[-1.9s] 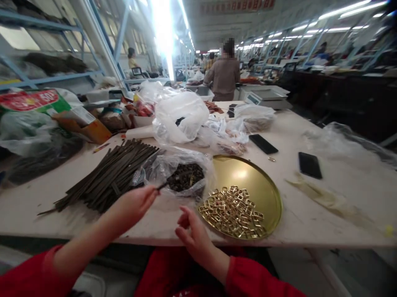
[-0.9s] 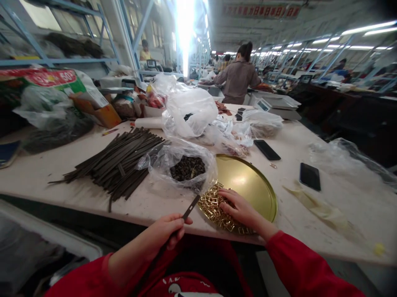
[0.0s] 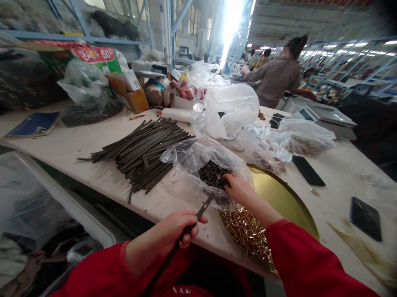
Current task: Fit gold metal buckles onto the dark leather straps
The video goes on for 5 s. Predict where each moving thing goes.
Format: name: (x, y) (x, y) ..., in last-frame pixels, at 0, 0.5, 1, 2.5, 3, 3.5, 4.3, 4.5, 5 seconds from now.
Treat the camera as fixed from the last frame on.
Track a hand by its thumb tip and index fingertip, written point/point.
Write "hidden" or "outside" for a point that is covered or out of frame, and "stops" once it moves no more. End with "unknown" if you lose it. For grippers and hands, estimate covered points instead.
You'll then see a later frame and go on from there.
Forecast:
dark leather strap: (180, 241) (177, 224) (175, 230) (197, 223) (208, 227) (220, 239) (219, 217) (220, 219) (208, 233)
gold metal buckle: hidden hidden hidden hidden hidden hidden (252, 205) (240, 227) (229, 238)
small dark leather loop: hidden hidden (210, 168) (220, 200) (213, 226) hidden hidden hidden hidden
left hand: (199, 221)/(206, 222) (193, 208)/(198, 209) (193, 210)/(198, 210) (199, 224)/(208, 223) (213, 230)/(214, 239) (218, 241)/(221, 227) (226, 220)/(226, 228) (236, 222)/(230, 227) (225, 236)/(219, 244)
right hand: (227, 186)/(223, 177) (208, 168)/(211, 166) (212, 174)/(211, 171) (223, 201)/(221, 196) (216, 228)/(214, 223) (222, 252)/(217, 241) (253, 208)/(256, 215) (245, 230)/(244, 235) (230, 249)/(227, 251)

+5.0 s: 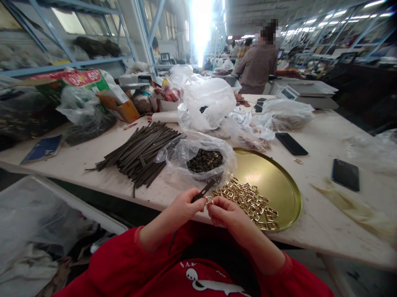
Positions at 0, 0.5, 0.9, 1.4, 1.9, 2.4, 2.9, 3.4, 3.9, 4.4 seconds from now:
left hand: (206, 201)/(203, 207) (203, 205)/(204, 205) (199, 203)/(200, 204) (198, 203)/(197, 207) (199, 202)/(200, 207) (201, 199)/(196, 204) (200, 202)/(200, 207) (201, 202)/(201, 208) (203, 204)/(203, 211) (203, 204)/(204, 210)
right hand: (208, 206)/(209, 210) (204, 204)/(203, 204) (205, 210)/(202, 206) (200, 202)/(203, 205) (202, 203)/(204, 196) (204, 201)/(208, 194) (205, 200)/(206, 203) (207, 203)/(206, 205) (209, 204)/(208, 205) (210, 206)/(206, 204)

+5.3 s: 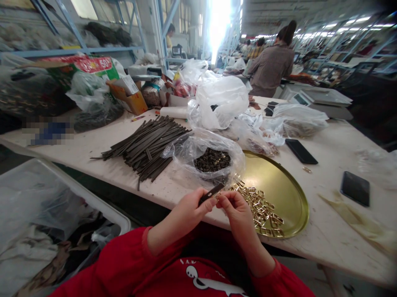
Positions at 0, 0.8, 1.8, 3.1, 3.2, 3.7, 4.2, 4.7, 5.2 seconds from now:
dark leather strap: (203, 199) (210, 199) (207, 208) (207, 207) (205, 206) (205, 204) (209, 208) (202, 198) (193, 183)
gold metal buckle: (218, 197) (213, 201) (212, 209) (215, 208) (213, 207) (210, 203) (214, 204) (211, 197) (202, 180)
left hand: (213, 198)/(211, 205) (209, 203)/(210, 211) (210, 210)/(206, 214) (213, 212)/(211, 215) (212, 210)/(211, 215) (210, 208)/(213, 210) (208, 213)/(213, 195) (206, 199)/(210, 200) (202, 180)/(203, 184)
right hand: (221, 197)/(221, 200) (218, 199)/(218, 197) (223, 216)/(216, 213) (215, 210)/(218, 209) (215, 209)/(217, 208) (216, 212)/(212, 208) (216, 206)/(217, 202) (213, 185)/(214, 185) (212, 162)/(211, 163)

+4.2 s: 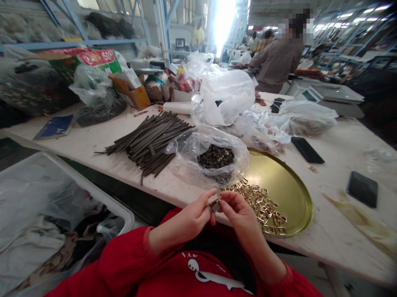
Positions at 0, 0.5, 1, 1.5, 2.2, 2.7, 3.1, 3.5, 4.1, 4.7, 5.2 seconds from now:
dark leather strap: (212, 204) (205, 191) (195, 176) (179, 203) (205, 172) (208, 177) (212, 194) (212, 203) (214, 202) (213, 211) (213, 224)
gold metal buckle: (218, 200) (214, 194) (206, 178) (207, 173) (211, 172) (211, 175) (214, 181) (219, 187) (226, 197) (227, 204) (229, 218)
small dark leather loop: hidden hidden (215, 156) (218, 155) (213, 171) (214, 174) (214, 190) (213, 196) (216, 201) (215, 210) (216, 222)
left hand: (211, 209)/(216, 191) (209, 195)/(213, 196) (205, 176)/(206, 180) (208, 173)/(208, 176) (209, 175)/(211, 178) (208, 183)/(213, 172) (215, 191)/(218, 176) (214, 194)/(207, 178) (213, 204)/(219, 194) (215, 216)/(220, 199) (214, 226)/(207, 235)
right hand: (220, 202)/(221, 198) (217, 182)/(217, 181) (215, 158)/(214, 159) (220, 159)/(214, 154) (211, 174)/(214, 172) (217, 177)/(216, 170) (217, 187)/(209, 181) (218, 200)/(213, 187) (219, 197)/(217, 195) (216, 205)/(216, 206) (220, 218)/(218, 221)

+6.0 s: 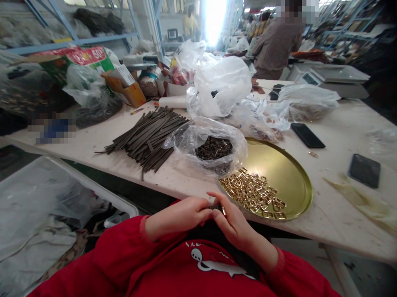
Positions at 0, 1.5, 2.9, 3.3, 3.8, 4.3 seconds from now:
dark leather strap: (212, 208) (197, 206) (178, 170) stops
dark leather strap: hidden hidden (141, 127) (189, 182) (180, 199) (177, 198)
gold metal buckle: (223, 211) hidden (211, 181) stops
gold metal buckle: hidden hidden hidden (239, 163) (216, 150) (219, 150)
left hand: (214, 213)/(210, 221) (190, 202)/(186, 212) (149, 129)/(148, 130) (184, 187)/(185, 187) (197, 181)/(204, 176) (195, 178)/(201, 173)
right hand: (215, 210)/(209, 194) (206, 207)/(205, 204) (202, 194)/(198, 190) (235, 163)/(231, 169) (220, 150)/(220, 150) (218, 155)/(219, 156)

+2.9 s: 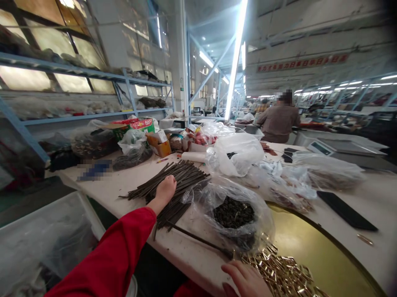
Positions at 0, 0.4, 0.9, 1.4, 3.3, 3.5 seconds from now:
dark leather strap: (170, 179) (212, 257) (201, 281) (197, 277) (233, 253) (231, 259)
gold metal buckle: hidden (270, 242) (238, 213) (241, 212) hidden (281, 267)
left hand: (176, 182)/(174, 182) (205, 263)/(206, 261) (221, 256)/(228, 250) (218, 250)/(225, 245) (237, 258)/(232, 268) (236, 263)/(229, 280)
right hand: (226, 279)/(221, 269) (267, 242)/(262, 248) (243, 214)/(242, 214) (241, 219)/(241, 220) (242, 282)/(241, 252) (289, 275)/(282, 264)

